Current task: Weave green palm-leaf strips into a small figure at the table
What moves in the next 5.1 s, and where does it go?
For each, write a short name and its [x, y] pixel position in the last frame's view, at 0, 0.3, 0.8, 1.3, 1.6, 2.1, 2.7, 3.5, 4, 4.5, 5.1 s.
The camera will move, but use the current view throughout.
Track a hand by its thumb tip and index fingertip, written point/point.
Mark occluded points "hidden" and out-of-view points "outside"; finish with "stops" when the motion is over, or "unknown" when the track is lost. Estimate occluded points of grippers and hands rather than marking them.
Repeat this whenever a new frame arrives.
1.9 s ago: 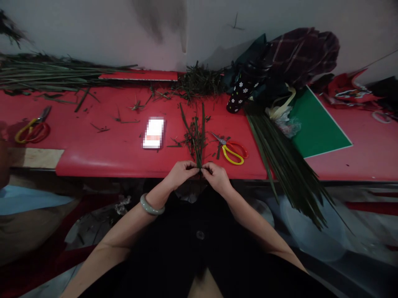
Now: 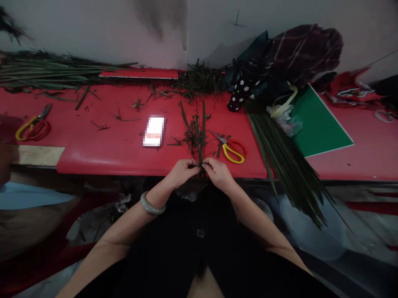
short palm-leaf strip: hidden hidden hidden [206, 167] [208, 162] [216, 146] [232, 122] [217, 128] [215, 131] stops
left hand: [202, 169]/[200, 171] [202, 171]/[200, 173] [203, 172]/[200, 174] [206, 179]/[202, 180] [202, 175]/[202, 175] [194, 160]/[194, 159] [193, 164]/[193, 164] [193, 164]/[194, 165] [192, 157]/[193, 157] [198, 160]/[198, 162] [199, 156]/[198, 153]
right hand: [204, 165]/[201, 166] [205, 164]/[202, 161] [207, 161]/[203, 162] [222, 148]/[222, 150] [213, 157]/[212, 153] [232, 141]/[233, 142] [222, 134]/[222, 131] [226, 134]/[225, 134] [204, 157]/[200, 154] [200, 169]/[198, 167] [202, 153]/[204, 154]

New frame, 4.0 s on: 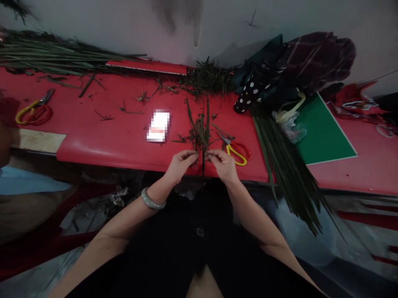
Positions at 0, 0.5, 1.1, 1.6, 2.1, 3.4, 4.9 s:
woven palm-leaf figure with long strips: [204, 156] [205, 160] [202, 156] [197, 157] [196, 159] stops
left hand: [198, 155]/[198, 155] [203, 159]/[202, 161] [203, 155]/[202, 152] [199, 161]/[199, 159] [199, 160]/[199, 157] [197, 165]/[195, 157] [195, 161]/[196, 160]
right hand: [210, 156]/[205, 153] [204, 168]/[202, 166] [207, 152]/[208, 153] [211, 158]/[211, 159] [209, 155]/[208, 155] [201, 167]/[199, 167] [199, 163]/[197, 163]

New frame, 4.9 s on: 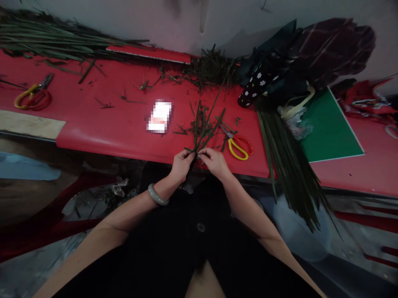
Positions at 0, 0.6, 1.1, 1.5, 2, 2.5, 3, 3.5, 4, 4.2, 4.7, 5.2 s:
woven palm-leaf figure with long strips: [195, 152] [196, 152] [197, 152] [197, 154] [200, 154] [200, 154] [202, 154] [200, 156] [197, 157] [200, 156] [205, 159] [202, 151]
left hand: [196, 153]/[197, 152] [196, 153]/[197, 152] [198, 154]/[201, 153] [196, 149]/[196, 154] [198, 152]/[200, 156] [199, 152]/[200, 156] [205, 155]/[205, 157] [198, 151]/[204, 162] [196, 150]/[200, 159] [200, 152]/[204, 158] [206, 156]/[207, 160] [203, 150]/[202, 160]
right hand: [199, 155]/[197, 155] [199, 155]/[195, 155] [199, 151]/[198, 151] [202, 152]/[205, 149] [201, 150]/[200, 152] [200, 150]/[200, 154] [199, 151]/[197, 152] [201, 152]/[200, 155] [197, 158]/[198, 154] [199, 157]/[198, 153] [203, 162]/[194, 153] [205, 151]/[201, 147]

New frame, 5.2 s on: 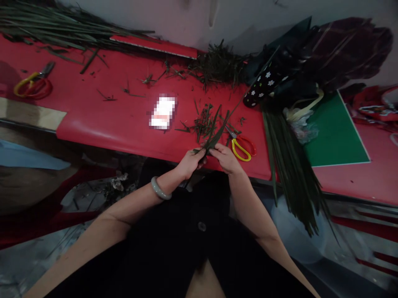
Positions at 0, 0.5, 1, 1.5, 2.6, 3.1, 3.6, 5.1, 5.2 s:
woven palm-leaf figure with long strips: [205, 150] [201, 148] [198, 153] [194, 153] [196, 131] [190, 130] [188, 128] [204, 143] [204, 142]
left hand: [207, 149]/[205, 159] [202, 147]/[203, 154] [197, 157]/[199, 157] [195, 153]/[194, 142] [197, 130]/[196, 136] [190, 127]/[188, 130] [188, 125]/[186, 130] [201, 145]/[203, 144] [200, 145]/[202, 143]
right hand: [209, 150]/[204, 146] [205, 148]/[203, 149] [202, 149]/[199, 148] [200, 146]/[197, 144] [224, 120]/[219, 121] [202, 145]/[198, 150] [192, 154]/[192, 163] [219, 124]/[216, 126] [235, 120]/[230, 122]

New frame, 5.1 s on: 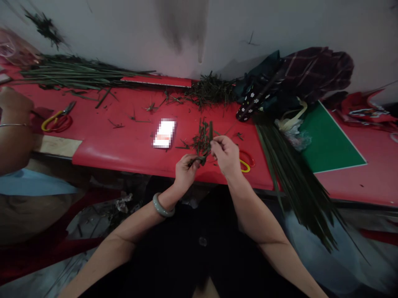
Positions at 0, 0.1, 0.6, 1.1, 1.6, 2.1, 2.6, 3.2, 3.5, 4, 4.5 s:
right hand: [212, 141]/[210, 143] [224, 137]/[221, 139] [238, 144]/[236, 138] [201, 151]/[203, 154] [206, 154]/[205, 156] [210, 157]/[208, 160] [215, 156]/[215, 159] [208, 159]/[208, 158] [211, 157]/[210, 159] [208, 155]/[208, 159] [206, 153]/[207, 159]

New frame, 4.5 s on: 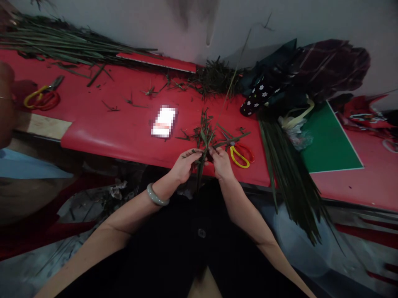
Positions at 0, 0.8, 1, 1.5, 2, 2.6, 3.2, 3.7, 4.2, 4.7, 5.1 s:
woven palm-leaf figure with long strips: [205, 153] [197, 149] [193, 155] [202, 155] [201, 153] [201, 155] [201, 154] [200, 154] [200, 152] stops
left hand: [202, 154]/[203, 152] [203, 155]/[204, 155] [201, 159]/[199, 160] [205, 155]/[207, 157] [203, 155]/[206, 154] [203, 158]/[203, 154] [204, 158]/[203, 155] [203, 155]/[204, 156] [201, 154]/[201, 153] [200, 154]/[201, 152] [200, 151]/[197, 151]
right hand: [208, 146]/[209, 152] [199, 146]/[199, 147] [189, 154]/[190, 155] [209, 138]/[209, 140] [213, 155]/[210, 151] [212, 156]/[209, 157] [214, 154]/[212, 156] [214, 153]/[211, 153] [207, 152]/[205, 150] [206, 152]/[205, 153] [208, 152]/[208, 152]

